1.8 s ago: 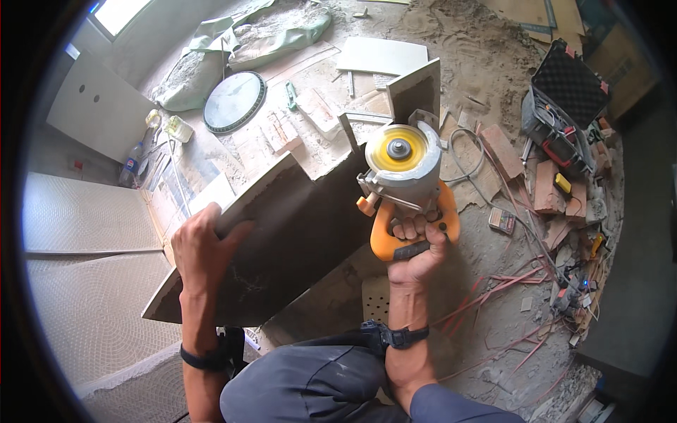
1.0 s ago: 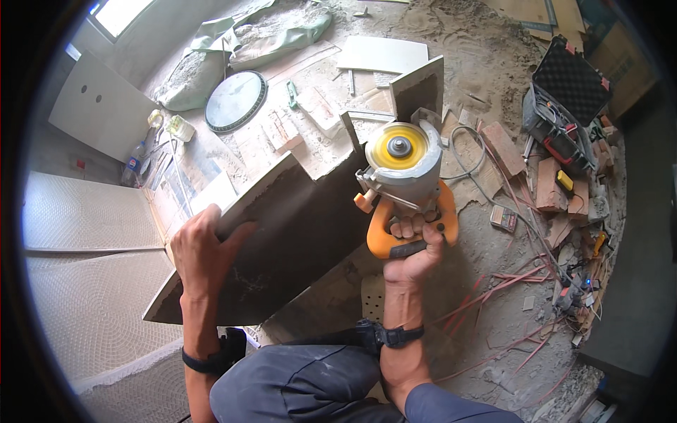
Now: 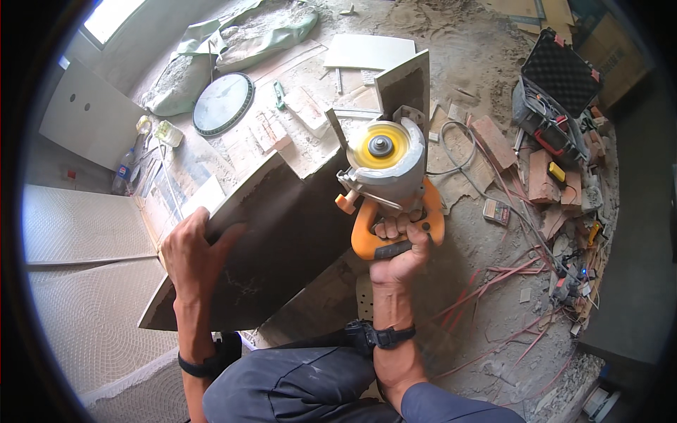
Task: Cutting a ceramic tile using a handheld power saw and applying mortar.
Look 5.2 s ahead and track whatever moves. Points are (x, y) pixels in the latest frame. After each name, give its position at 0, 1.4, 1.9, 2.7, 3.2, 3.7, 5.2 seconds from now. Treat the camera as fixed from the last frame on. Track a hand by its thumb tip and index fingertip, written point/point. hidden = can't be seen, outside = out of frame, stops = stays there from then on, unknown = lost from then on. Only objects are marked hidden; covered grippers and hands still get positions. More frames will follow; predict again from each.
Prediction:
large white notched ceramic tile: (291, 225) (295, 226) (293, 227) (294, 226) (285, 223) (289, 220) (277, 219)
orange-handled power saw: (390, 183) (398, 182) (397, 182) (400, 193) (373, 204) (413, 220) (369, 202)
left hand: (238, 228)/(206, 234) (236, 233)/(202, 239) (236, 235)/(202, 240) (237, 230)/(207, 234) (238, 220)/(207, 224) (241, 210)/(213, 209) (232, 214)/(208, 219)
right hand: (414, 227)/(415, 218) (423, 226)/(424, 215) (421, 225)/(422, 218) (432, 238)/(430, 226) (406, 245)/(403, 234) (455, 255)/(450, 226) (400, 242)/(405, 209)

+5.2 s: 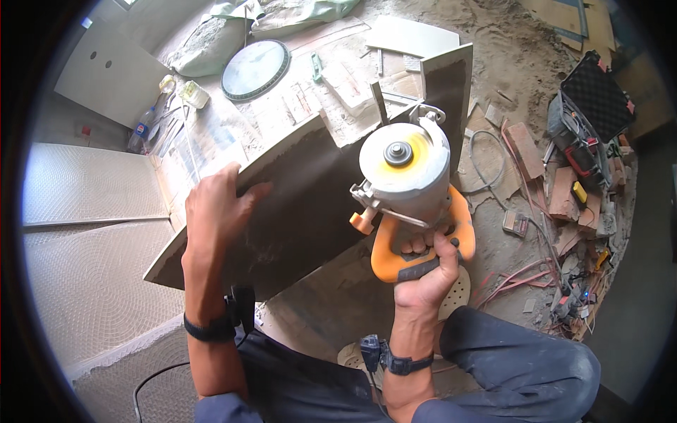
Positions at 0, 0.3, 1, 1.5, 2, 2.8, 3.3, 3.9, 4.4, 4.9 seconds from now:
large white notched ceramic tile: (312, 196) (322, 204) (323, 213) (321, 208) (320, 210) (316, 211) (317, 211) (322, 208) (326, 205) (329, 202)
orange-handled power saw: (411, 192) (414, 208) (404, 214) (402, 209) (404, 206) (400, 211) (397, 212) (403, 220) (423, 219) (443, 209)
left hand: (265, 186)/(236, 187) (268, 201)/(240, 199) (274, 211)/(242, 212) (273, 207)/(242, 209) stops
right hand: (439, 239)/(443, 205) (436, 251)/(440, 227) (418, 264)/(423, 253) (413, 259)/(420, 246) (413, 256)/(423, 231) (413, 263)/(420, 249) (408, 260)/(416, 247) (418, 270)/(424, 255) (442, 267)/(447, 251) (467, 255)/(471, 232)

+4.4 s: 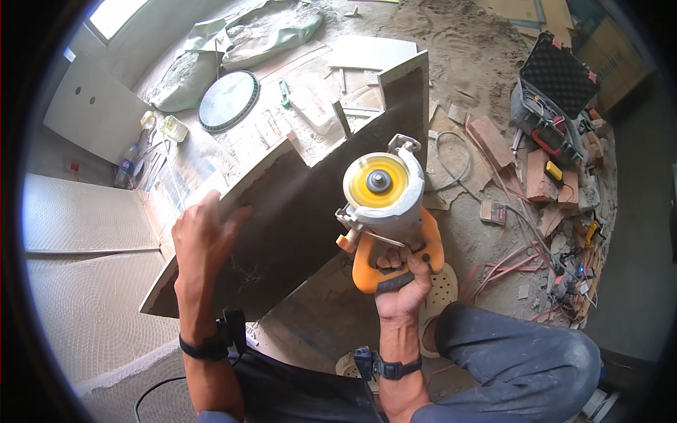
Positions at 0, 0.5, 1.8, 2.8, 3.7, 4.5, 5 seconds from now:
large white notched ceramic tile: (296, 214) (299, 211) (323, 215) (357, 285) (344, 312) (339, 321) (338, 320)
orange-handled power saw: (388, 216) (406, 203) (502, 35) (518, 169) (501, 211) stops
left hand: (244, 210)/(219, 212) (239, 211)/(216, 211) (253, 255)/(235, 254) (346, 361)/(350, 333) (361, 367)/(361, 340) stops
right hand: (413, 258)/(417, 243) (435, 242)/(437, 221) (555, 10)/(537, 12) (561, 150)/(544, 140) (527, 180)/(513, 176) (520, 180)/(502, 177) (523, 179)/(502, 175)

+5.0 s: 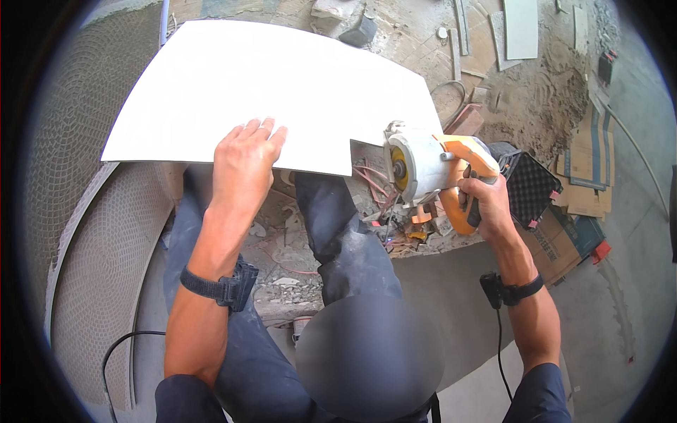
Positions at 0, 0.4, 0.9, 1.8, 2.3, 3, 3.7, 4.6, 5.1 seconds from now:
large white notched ceramic tile: (279, 93) (280, 94) (280, 93) (280, 94) (297, 90) (318, 95) (322, 95) (301, 102) (323, 166)
orange-handled power saw: (437, 169) (437, 169) (435, 168) (436, 169) (475, 199) (469, 77) (443, 42) stops
left hand: (260, 146)/(278, 128) (258, 147)/(277, 128) (259, 146)/(278, 128) (259, 147)/(277, 129) (256, 145)/(276, 125) (244, 158)/(268, 134) (244, 162)/(277, 127) (123, 118)/(108, 116) (104, 131)/(100, 150)
right hand: (465, 185)/(460, 165) (466, 185)/(459, 160) (465, 184)/(460, 164) (465, 185)/(465, 176) (507, 219)/(502, 194) (490, 77)/(487, 75) (479, 52)/(475, 56) (415, 129)/(409, 140) (445, 218)/(435, 221)

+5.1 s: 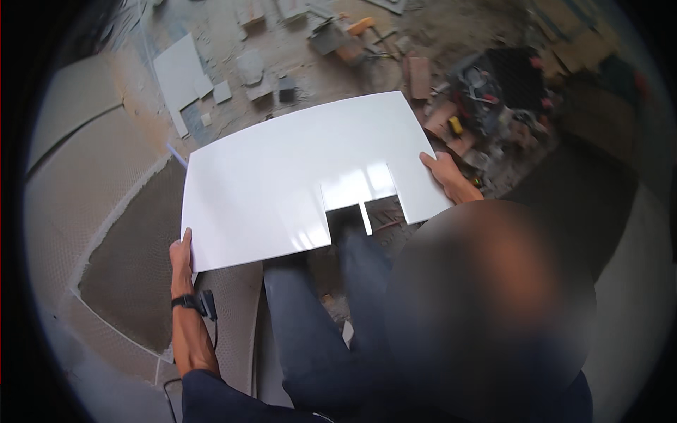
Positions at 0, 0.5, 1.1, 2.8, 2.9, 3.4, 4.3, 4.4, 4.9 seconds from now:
large white notched ceramic tile: (307, 178) (575, 316) (531, 416) (444, 413) (446, 412) (487, 393) (544, 350) (548, 346) (566, 332)
right hand: (420, 155)/(423, 161) (574, 367)/(571, 351) outside outside outside (445, 417)/(445, 411) (527, 363)/(528, 359) (532, 356)/(532, 352) (559, 341)/(558, 337)

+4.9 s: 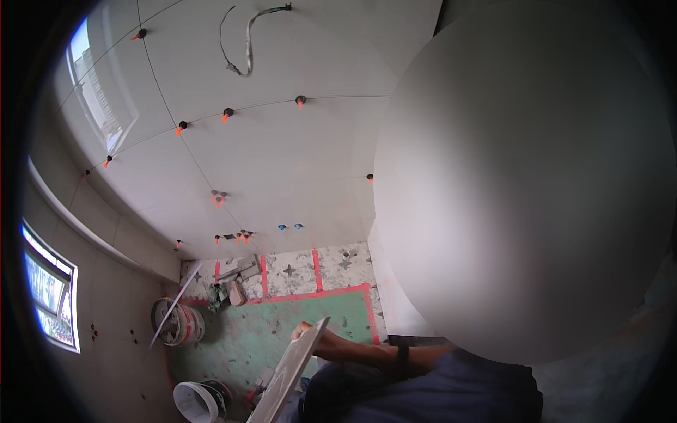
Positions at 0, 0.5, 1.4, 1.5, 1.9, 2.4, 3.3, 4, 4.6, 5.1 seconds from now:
large white notched ceramic tile: (284, 383) (269, 375) (303, 353) (300, 352) (281, 355) (284, 350) (299, 363) stops
long thin tile trim strip: (173, 305) (173, 305) (173, 305) (173, 305) (173, 305) (173, 305) (173, 305) (264, 198) (279, 199) (215, 220)
left hand: (182, 256)/(190, 253) outside outside outside outside outside outside (346, 314)/(338, 306) (328, 281)/(333, 276) (418, 284)/(419, 308)
right hand: (297, 346)/(295, 342) (206, 262)/(209, 266) (164, 273)/(167, 295) (164, 276)/(166, 300) (159, 275)/(154, 295) (162, 277)/(161, 298) (176, 301)/(178, 292) (263, 218)/(249, 219) (287, 200)/(283, 196) (283, 180)/(279, 175)

